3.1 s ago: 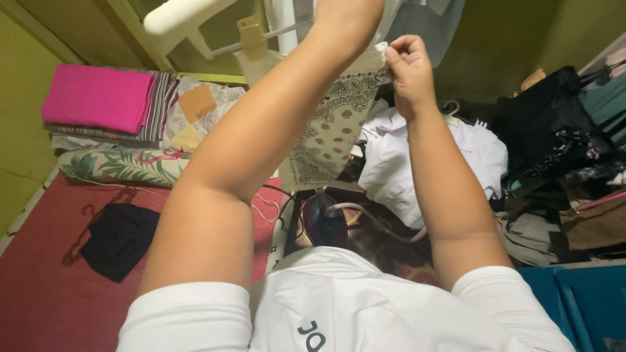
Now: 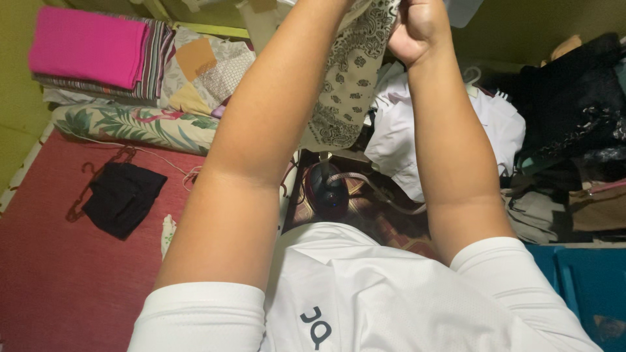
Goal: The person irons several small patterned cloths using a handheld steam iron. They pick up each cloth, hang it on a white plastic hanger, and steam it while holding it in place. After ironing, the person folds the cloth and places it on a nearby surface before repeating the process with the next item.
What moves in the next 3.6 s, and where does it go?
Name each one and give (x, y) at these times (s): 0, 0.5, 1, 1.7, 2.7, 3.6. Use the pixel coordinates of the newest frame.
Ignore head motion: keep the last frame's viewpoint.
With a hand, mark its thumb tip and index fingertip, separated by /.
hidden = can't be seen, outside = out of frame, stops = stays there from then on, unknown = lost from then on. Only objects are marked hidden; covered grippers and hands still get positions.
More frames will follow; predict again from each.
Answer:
cream paisley bandana: hidden hidden (285, 49) (327, 105) (341, 82) (343, 74)

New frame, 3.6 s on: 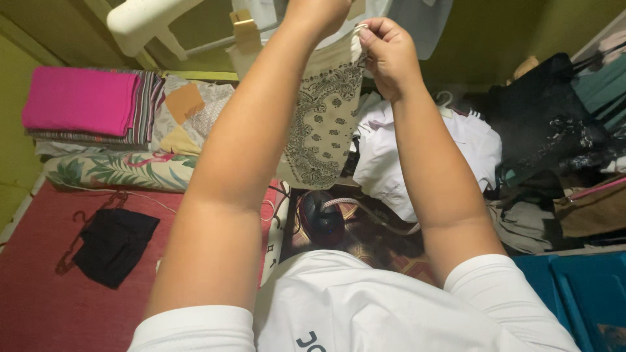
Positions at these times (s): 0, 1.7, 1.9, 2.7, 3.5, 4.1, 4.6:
cream paisley bandana: (323, 112) (334, 110) (334, 120) (315, 129) (312, 141) stops
right hand: (363, 30)/(361, 27) (373, 22)/(363, 23) (362, 64)/(362, 67) (361, 205)/(358, 180) (366, 200)/(362, 191) (364, 196)/(365, 192) (366, 191)/(370, 192)

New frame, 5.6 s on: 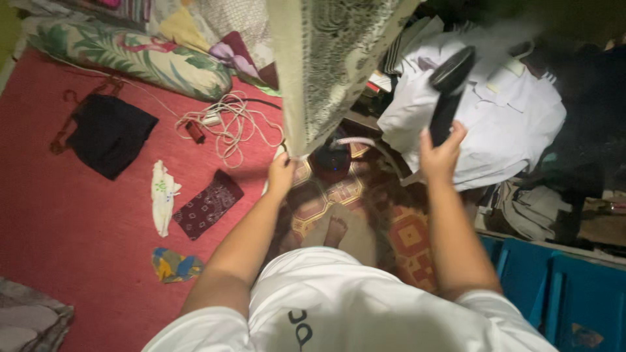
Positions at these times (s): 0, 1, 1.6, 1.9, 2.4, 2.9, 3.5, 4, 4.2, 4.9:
cream paisley bandana: (331, 44) (361, 48) (329, 55) (350, 55) (347, 63) (351, 90) (343, 100) (358, 94) (364, 95) (352, 78)
black handheld steamer wand: (447, 98) (299, 75) (318, 57) (295, 171) (300, 162) (388, 140) (400, 158) (438, 185) (440, 187) (415, 153)
left hand: (295, 159)/(295, 159) (296, 168)/(295, 166) (296, 168)/(296, 165) (294, 168)/(297, 166) (293, 168)/(294, 166) (293, 192)/(300, 185) (285, 192)/(290, 186) (316, 158)/(320, 155) (341, 168)/(346, 165) (381, 172)/(379, 171)
right hand: (425, 133)/(452, 121) (306, 129)/(315, 105) (314, 101)/(329, 73) (305, 198)/(310, 177) (308, 195)/(317, 176) (366, 158)/(364, 150) (380, 178)/(371, 163) (412, 209)/(404, 189) (415, 213)/(407, 190) (411, 189)/(428, 163)

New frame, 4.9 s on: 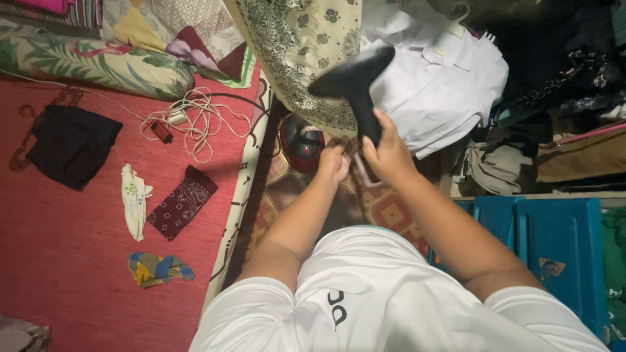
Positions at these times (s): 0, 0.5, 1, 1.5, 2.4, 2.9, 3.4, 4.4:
cream paisley bandana: (303, 44) (306, 42) (305, 35) (302, 25) (305, 23) (304, 16) (299, 18) outside
black handheld steamer wand: (360, 98) (352, 114) (350, 115) outside outside (345, 119) (348, 123) outside
left hand: (345, 138)/(344, 137) (341, 136)/(340, 134) (341, 134)/(339, 132) (343, 133)/(342, 130) (341, 133)/(340, 130) (338, 129)/(336, 127) (326, 131)/(324, 124) outside
right hand: (365, 139)/(376, 109) (356, 158)/(351, 134) (352, 160)/(349, 138) (352, 44)/(372, 12) (356, 47)/(374, 16) (350, 146)/(358, 126) (352, 155)/(362, 134) (277, 49)/(294, 15)

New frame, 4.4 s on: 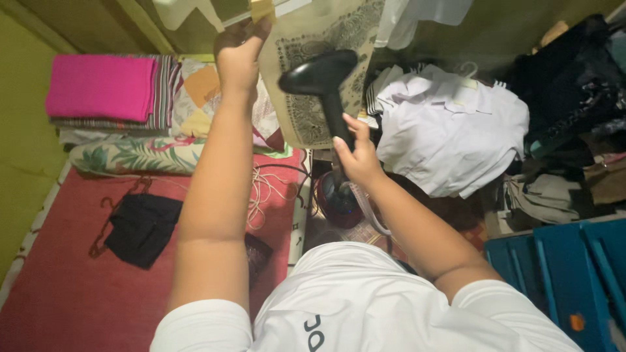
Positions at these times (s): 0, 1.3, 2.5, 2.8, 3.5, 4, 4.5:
cream paisley bandana: (315, 54) (310, 75) (323, 92) (323, 97) (320, 84) (317, 71) (315, 98)
black handheld steamer wand: (331, 100) (348, 69) (338, 87) (340, 94) (346, 86) (337, 146) (335, 170)
left hand: (265, 28)/(256, 10) (271, 31)/(270, 19) outside (309, 17)/(310, 16) unknown
right hand: (339, 140)/(350, 115) (347, 111)/(361, 83) (341, 128)/(349, 103) (344, 132)/(351, 108) (348, 125)/(357, 103) (343, 170)/(346, 151) (342, 191)/(345, 174)

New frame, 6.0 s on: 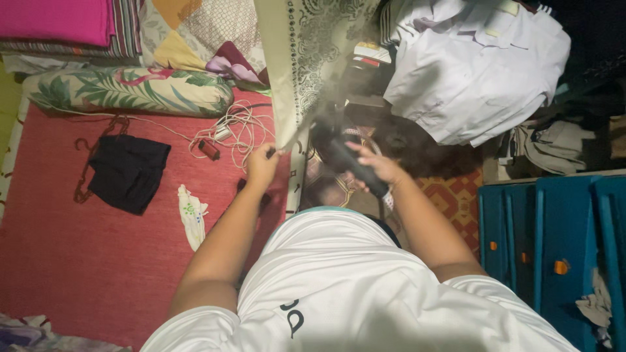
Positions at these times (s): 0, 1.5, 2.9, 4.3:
cream paisley bandana: (313, 44) (309, 2) outside outside
black handheld steamer wand: (342, 156) (406, 105) outside outside
left hand: (280, 153)/(279, 149) (205, 88)/(199, 90) outside outside
right hand: (360, 157)/(347, 139) (414, 125)/(418, 100) outside outside

